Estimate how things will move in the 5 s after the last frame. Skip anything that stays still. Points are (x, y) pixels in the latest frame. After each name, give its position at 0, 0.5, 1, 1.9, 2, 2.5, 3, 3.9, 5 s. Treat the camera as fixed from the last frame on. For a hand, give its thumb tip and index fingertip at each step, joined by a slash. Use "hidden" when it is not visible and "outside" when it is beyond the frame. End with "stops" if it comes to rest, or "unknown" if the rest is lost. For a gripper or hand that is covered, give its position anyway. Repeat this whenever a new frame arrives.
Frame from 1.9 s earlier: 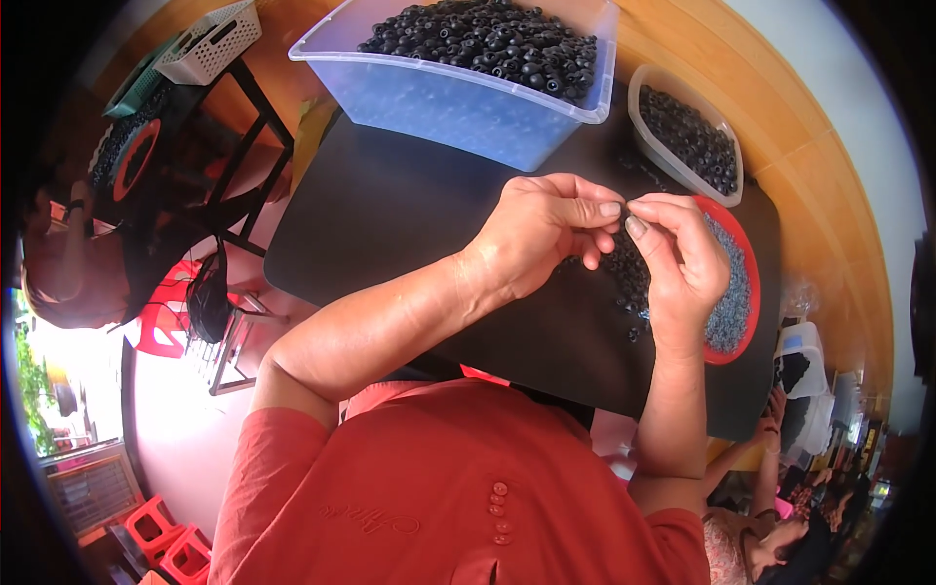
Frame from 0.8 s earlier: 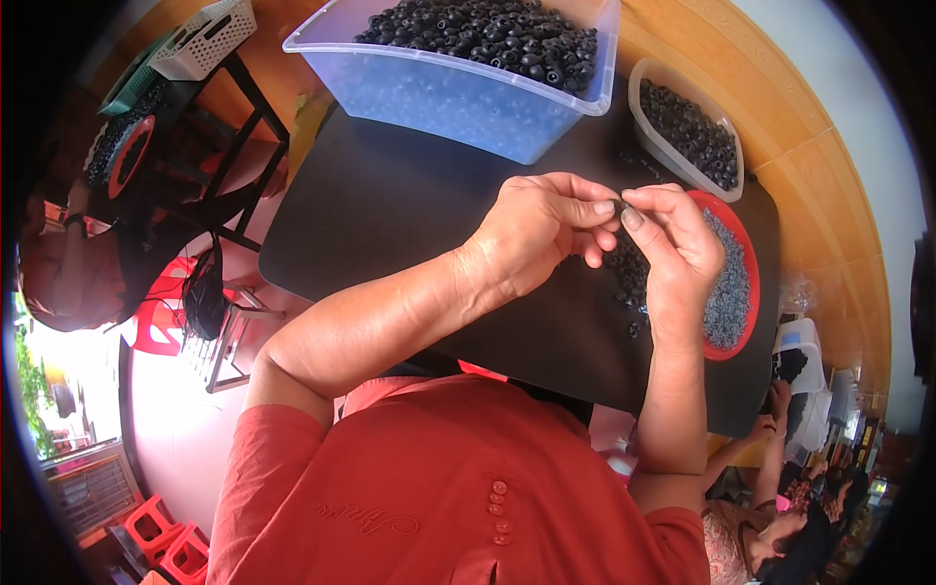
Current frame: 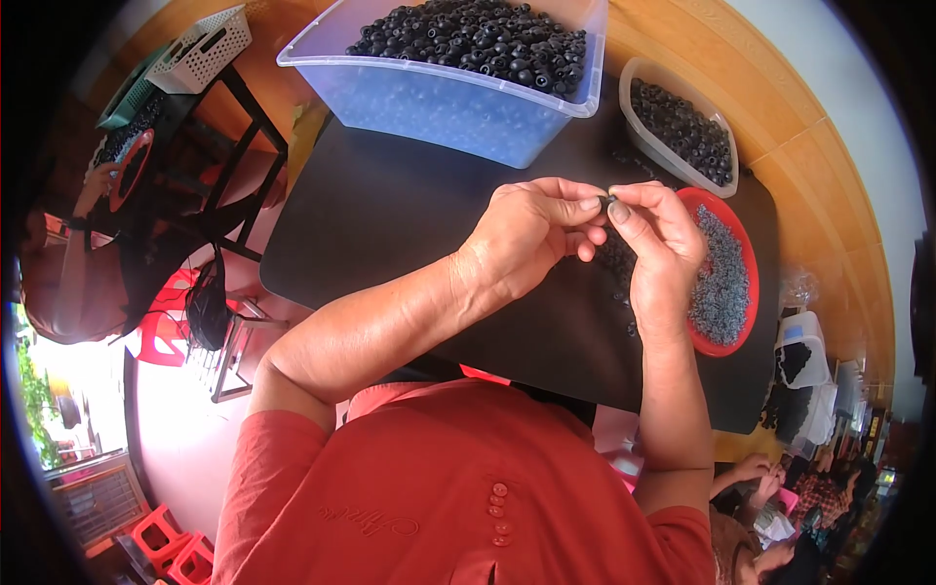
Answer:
black plastic bead: (605, 202) (602, 198) (610, 208) (617, 206) (616, 204) (587, 215) (585, 210) (578, 222) hidden
left hand: (589, 199)/(597, 200) (582, 193)/(598, 196) (593, 199)/(597, 200) (602, 195)/(604, 198) (598, 195)/(600, 196) (572, 207)/(576, 213) (574, 209)/(573, 213) (546, 190)/(567, 218) (527, 183)/(543, 205)
right hand: (616, 206)/(617, 194) (603, 215)/(611, 194) (607, 216)/(620, 194) (614, 209)/(622, 201) (611, 210)/(619, 199) (602, 213)/(600, 208) (599, 211)/(598, 205) (572, 228)/(590, 222) (609, 224)/(606, 213)

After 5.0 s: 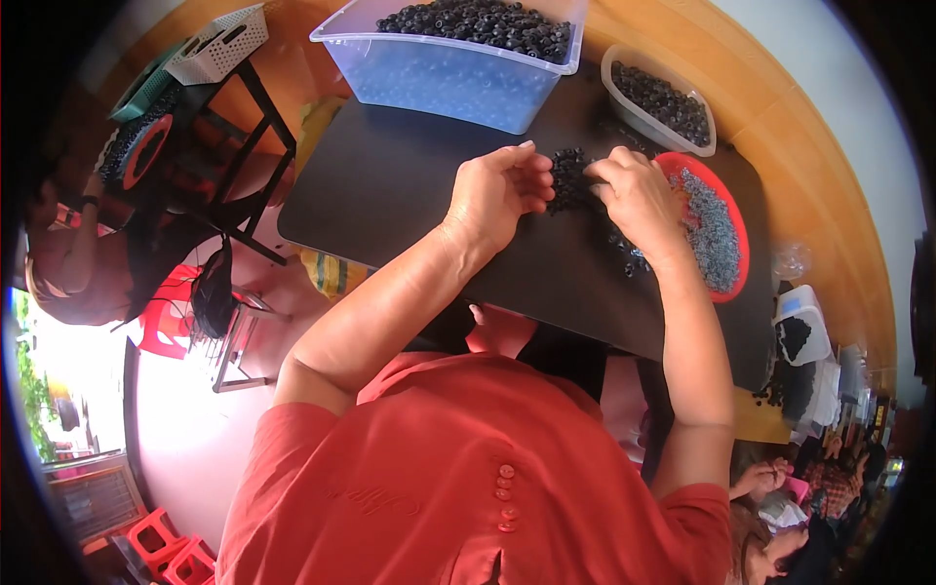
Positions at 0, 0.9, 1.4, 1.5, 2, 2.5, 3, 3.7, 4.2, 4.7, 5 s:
black plastic bead: hidden hidden hidden hidden (618, 170) (613, 173) (596, 156) (601, 153) (599, 158) (600, 156) (611, 172)
left hand: (525, 145)/(540, 164) (623, 186)/(629, 158) (612, 145)/(616, 158) (603, 144)/(614, 164) (600, 159)/(608, 176) (595, 159)/(607, 176) (586, 150)/(591, 157) (587, 149)/(593, 157) (587, 150)/(592, 161) (589, 155)/(592, 166) (600, 164)/(604, 173)
right hand: (601, 184)/(597, 175) (640, 160)/(619, 157) (644, 157)/(630, 164) (640, 162)/(633, 157) (619, 180)/(620, 165) (616, 183)/(616, 163) (680, 194)/(679, 181) (678, 200)/(680, 192) (676, 201)/(676, 189) (670, 205)/(671, 197) (648, 192)/(653, 185)

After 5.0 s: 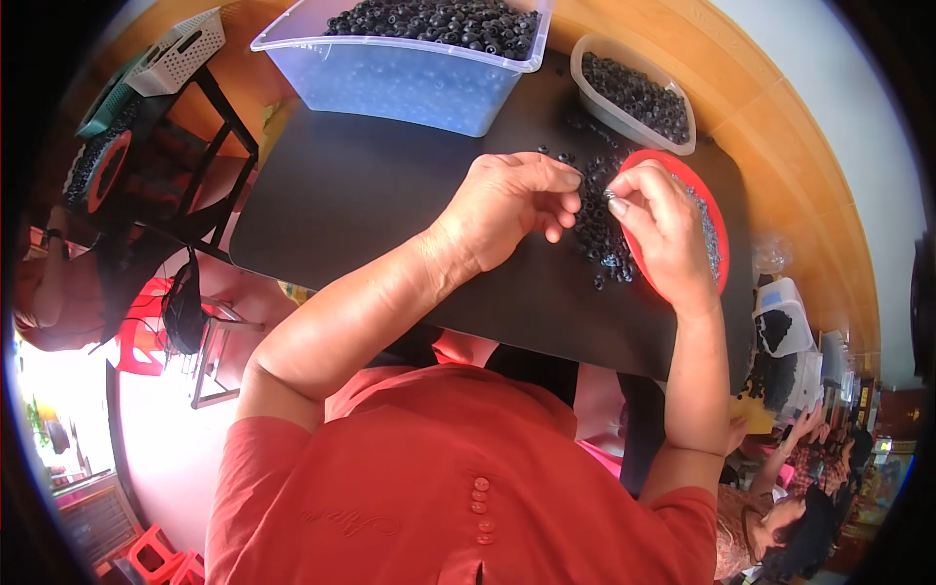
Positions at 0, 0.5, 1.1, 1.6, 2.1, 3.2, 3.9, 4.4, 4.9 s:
black plastic bead: (581, 180) (584, 186) (592, 182) (543, 139) (454, 172) (457, 208) stops
small metal spring: (610, 196) (591, 190) hidden hidden hidden hidden hidden hidden hidden
left hand: (568, 172)/(572, 181) (570, 177)/(574, 185) (574, 175)/(581, 187) (527, 126)/(547, 141) (434, 159)/(458, 162) (439, 200)/(459, 200) stops
right hand: (621, 200)/(628, 193) (600, 193)/(607, 185) (603, 182)/(604, 176) (610, 176)/(619, 178) (582, 196)/(587, 192) (540, 213)/(532, 195) (533, 219)/(522, 209) (529, 217)/(526, 211) (539, 212)/(537, 205)

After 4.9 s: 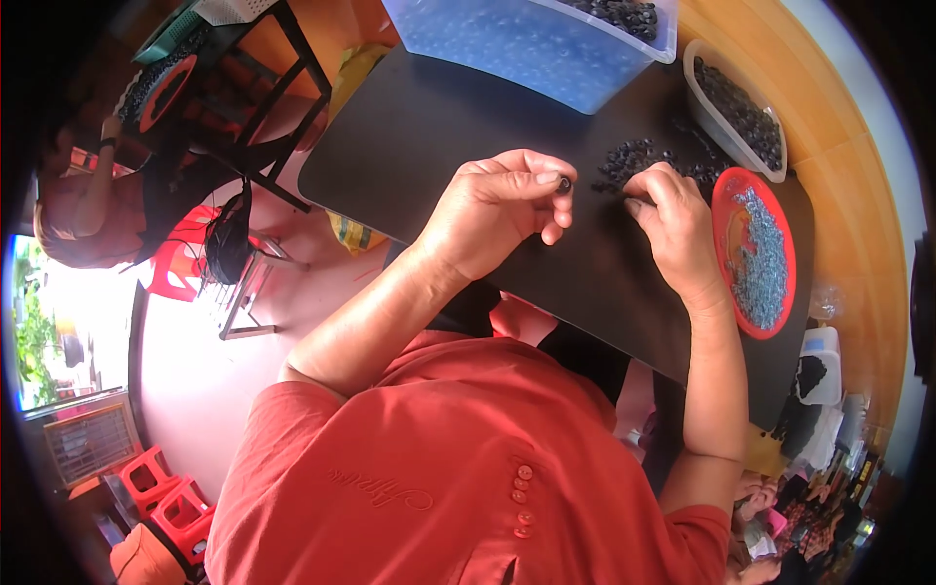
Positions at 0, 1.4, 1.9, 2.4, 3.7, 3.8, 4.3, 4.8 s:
right hand: (636, 202)/(637, 195) (638, 206)/(643, 196) (638, 207)/(643, 199) (637, 207)/(642, 199) (639, 195)/(645, 186) (639, 190)/(641, 179) (619, 172)/(619, 160) (634, 168)/(640, 164)

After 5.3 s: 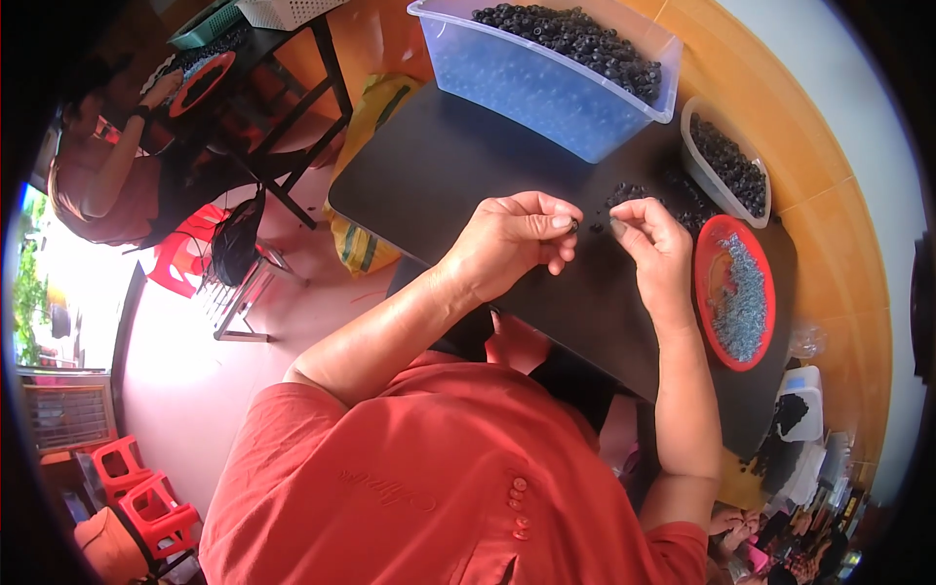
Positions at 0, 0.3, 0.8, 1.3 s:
black plastic bead: (573, 225) (572, 226) (577, 232) (593, 236)
small black plastic plug: (611, 218) (606, 227) (592, 243) hidden
left hand: (564, 213)/(573, 217) (561, 214)/(572, 216) (567, 222)/(576, 221) (584, 230)/(587, 230)
right hand: (616, 224)/(617, 216) (613, 232)/(612, 222) (602, 244)/(604, 237) (601, 250)/(605, 241)

